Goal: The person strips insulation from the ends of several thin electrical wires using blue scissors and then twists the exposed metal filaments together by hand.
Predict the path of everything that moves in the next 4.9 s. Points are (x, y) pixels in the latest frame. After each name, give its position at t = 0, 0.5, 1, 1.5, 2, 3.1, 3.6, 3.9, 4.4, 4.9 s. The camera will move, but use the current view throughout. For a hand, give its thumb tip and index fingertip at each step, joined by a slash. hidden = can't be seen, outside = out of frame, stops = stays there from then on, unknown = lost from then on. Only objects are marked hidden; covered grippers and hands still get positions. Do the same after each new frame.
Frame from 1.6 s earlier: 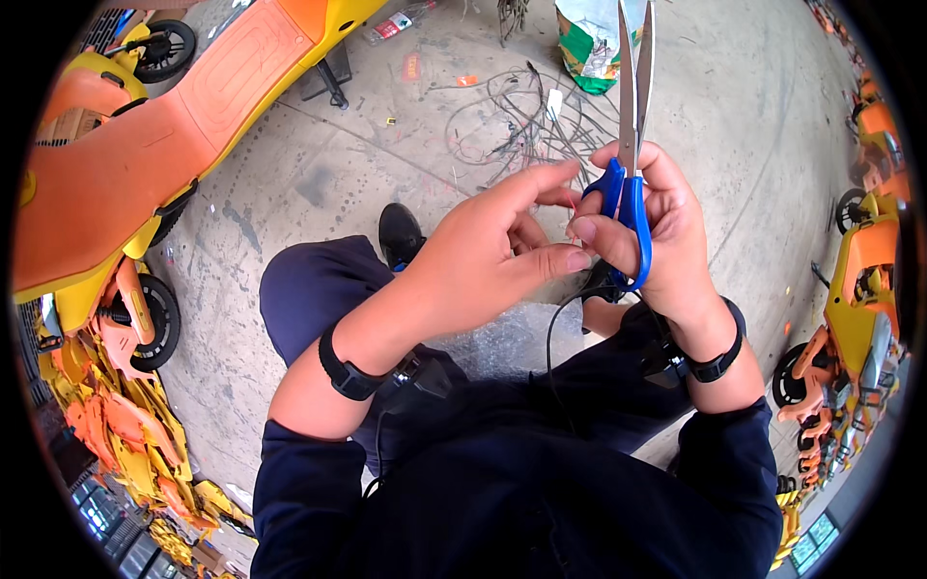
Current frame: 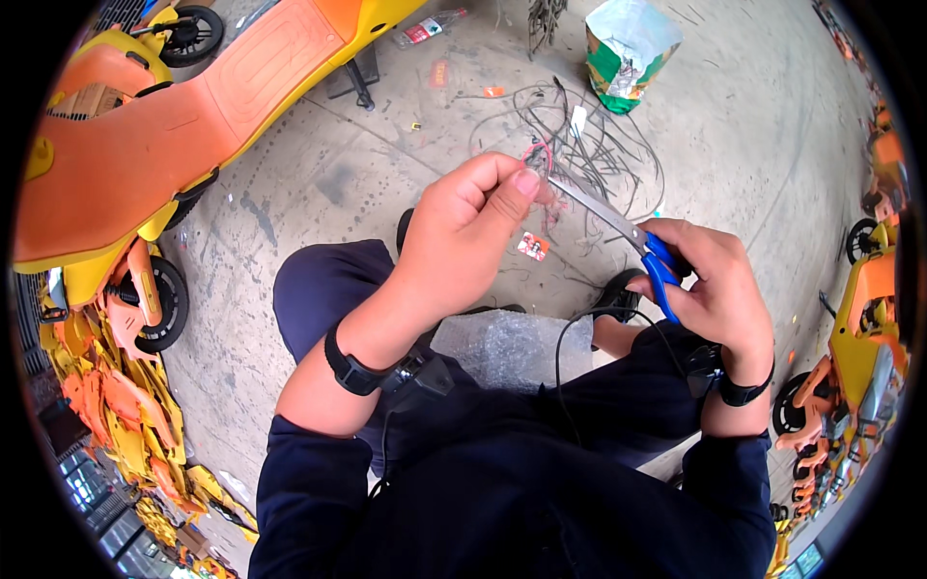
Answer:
blue-handled scissors: (637, 239) (631, 240) (632, 235) (621, 236) (622, 261) (628, 292) (609, 249) (613, 252) (613, 258) (612, 296)
thin red wire: (540, 153) (544, 163) (544, 173) (543, 171) (548, 163) (552, 207) (557, 201) (560, 202) (567, 223) (568, 250)
left hand: (534, 177)/(545, 196) (541, 195)/(548, 199) (529, 190)/(527, 191) (530, 207)/(537, 198) (526, 209)/(544, 198) (535, 245)/(537, 225) (533, 235)/(553, 224) (529, 234)/(558, 225) (539, 252)/(542, 245) (550, 279)/(555, 273)
right hand: (659, 278)/(649, 234) (659, 275)/(645, 237) (660, 273)/(643, 230) (650, 275)/(636, 231) (623, 317)/(615, 263) (648, 378)/(598, 314) (607, 297)/(614, 234) (611, 296)/(621, 236) (621, 294)/(629, 230) (613, 364)/(601, 295)

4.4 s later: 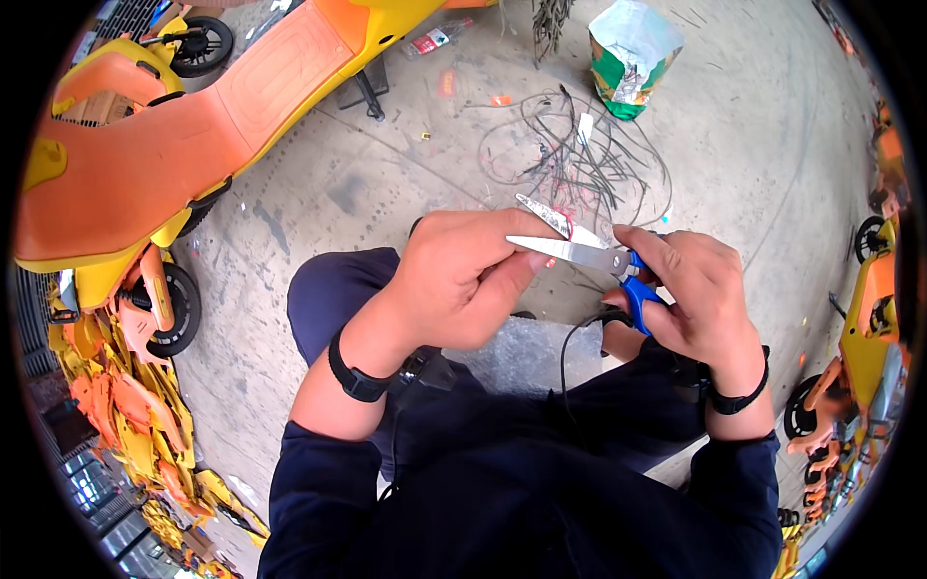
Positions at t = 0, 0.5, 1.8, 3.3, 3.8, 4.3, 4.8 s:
blue-handled scissors: (614, 261) (614, 299) (624, 316) (602, 277) (608, 323) (609, 325) (612, 333)
thin red wire: (568, 227) (568, 253) (573, 284) (562, 242) (559, 286) (556, 292) (555, 299)
left hand: (541, 255)/(545, 250) (551, 281)/(557, 276) (537, 321)/(545, 322) (554, 268)/(553, 264) (549, 318)/(551, 314) (542, 329)/(546, 321) (534, 343)/(541, 331)
right hand: (623, 296)/(629, 233) (617, 365)/(604, 298) (656, 397)/(594, 334) (610, 315)/(614, 248) (629, 406)/(583, 339) (643, 408)/(582, 348) (670, 407)/(581, 365)

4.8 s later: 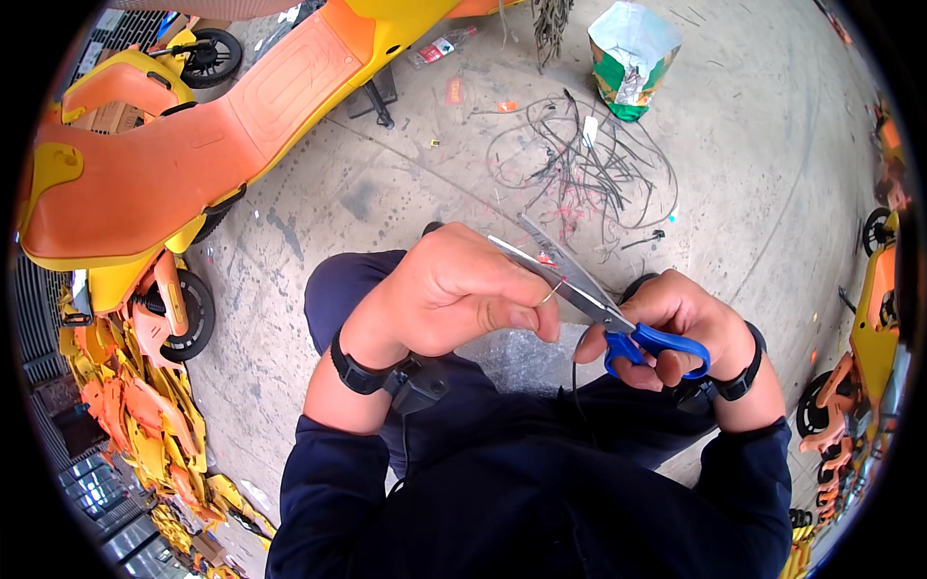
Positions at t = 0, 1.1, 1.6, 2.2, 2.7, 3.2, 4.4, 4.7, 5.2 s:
blue-handled scissors: (613, 318) (600, 256) (602, 290) (623, 290) (658, 254) (613, 228) (595, 240) (593, 235) (597, 227)
thin red wire: (556, 285) (558, 221) (554, 238) (579, 250) (524, 220) (511, 218) (526, 219) (529, 229) (531, 197)
left hand: (537, 328)/(544, 317) (546, 257)/(557, 255) (536, 260)/(550, 258) (546, 318)/(548, 313) (510, 256)/(524, 260) (510, 255)/(522, 259) (532, 240)/(531, 258) (528, 250)/(540, 253) (528, 236)/(540, 239)
right hand: (671, 388)/(585, 351) (603, 304)/(604, 236) (604, 361)/(586, 288) (652, 375)/(592, 318) (673, 314)/(660, 254) (605, 226)/(619, 228) (594, 249)/(595, 249) (593, 241)/(594, 243) (572, 160)/(573, 192)

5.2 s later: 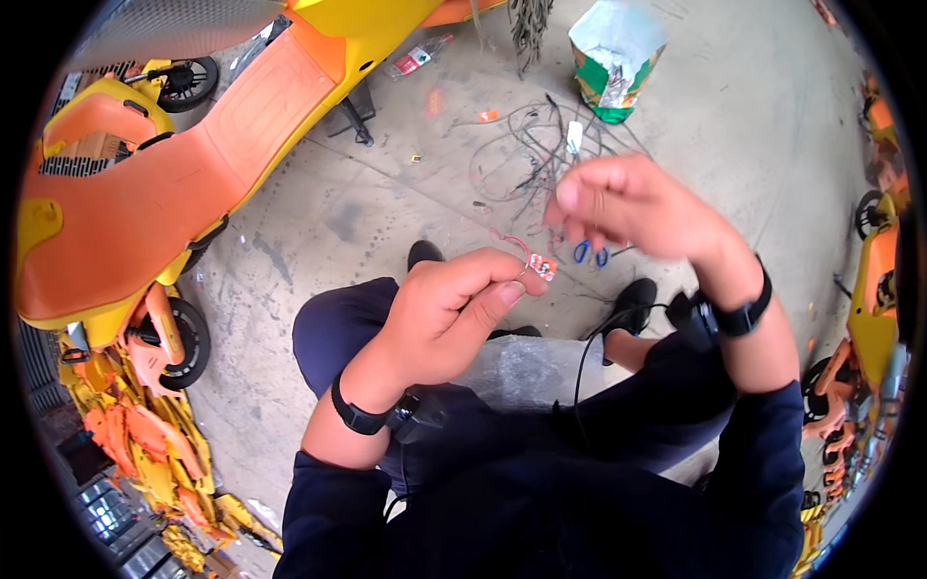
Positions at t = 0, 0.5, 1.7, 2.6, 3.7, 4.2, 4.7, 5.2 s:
thin red wire: (516, 243) (561, 295) (571, 329) (570, 413) (557, 272) (566, 267) (603, 232) (566, 283)
left hand: (513, 287)/(526, 287) (553, 332)/(557, 328) (565, 346)/(555, 342) (541, 453)/(524, 446) (566, 309)/(565, 304) (567, 307)/(567, 290) (567, 300)/(538, 255) (579, 291)/(565, 337)
right hand: (559, 197)/(561, 227) (572, 305)/(568, 309) (583, 311)/(583, 321) (587, 383)/(594, 402) (573, 291)/(559, 276) (582, 277)/(572, 269) (620, 237)/(605, 238) (574, 288)/(575, 284)

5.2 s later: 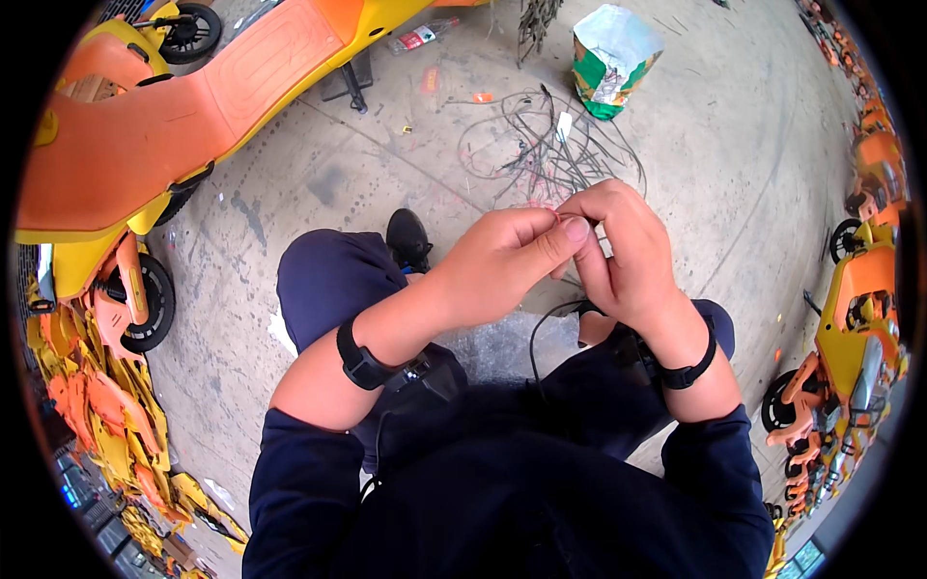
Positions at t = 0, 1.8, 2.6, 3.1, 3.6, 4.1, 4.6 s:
thin red wire: (566, 216) (563, 234) (556, 230) (583, 271) (591, 244) (574, 228) (567, 245)
left hand: (581, 221)/(562, 272) (573, 261)/(551, 263) (565, 245)/(544, 263) (559, 266)/(533, 318) (564, 236)/(566, 212) (551, 238)/(557, 220) (537, 244)/(560, 224)
right hand: (573, 224)/(576, 214) (579, 247)/(573, 243) (576, 248)/(575, 250) (603, 255)/(588, 285) (621, 240)/(600, 257) (590, 241)/(575, 245) (585, 254)/(573, 264)

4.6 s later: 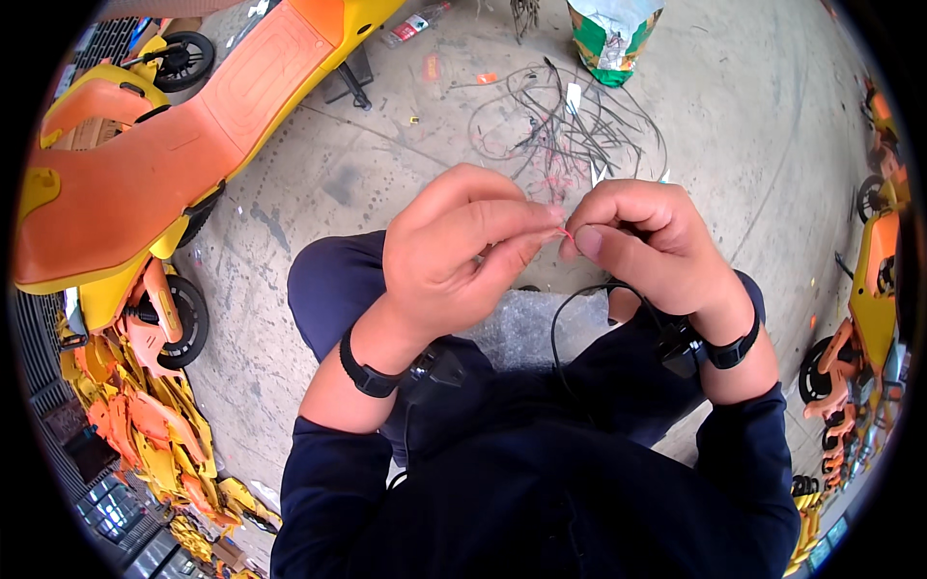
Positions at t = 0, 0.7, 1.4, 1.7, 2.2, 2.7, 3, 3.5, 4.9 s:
thin red wire: (566, 232) (571, 223) (652, 150) (681, 131) (559, 203) (548, 206) (542, 225) (544, 206) (504, 155)
left hand: (535, 233)/(553, 211) (557, 239)/(553, 223) (489, 226)/(485, 229) (456, 210)/(449, 207) (483, 236)/(474, 247) (546, 216)/(563, 219) (530, 199)/(550, 197) (535, 213)/(548, 193) (492, 198)/(505, 159)
right hand: (587, 239)/(575, 251) (595, 227)/(591, 228) (798, 123)/(786, 124) (825, 128)/(818, 127) (588, 215)/(574, 220) (554, 243)/(542, 257) (556, 250)/(537, 267) (572, 207)/(543, 214) (607, 179)/(601, 175)

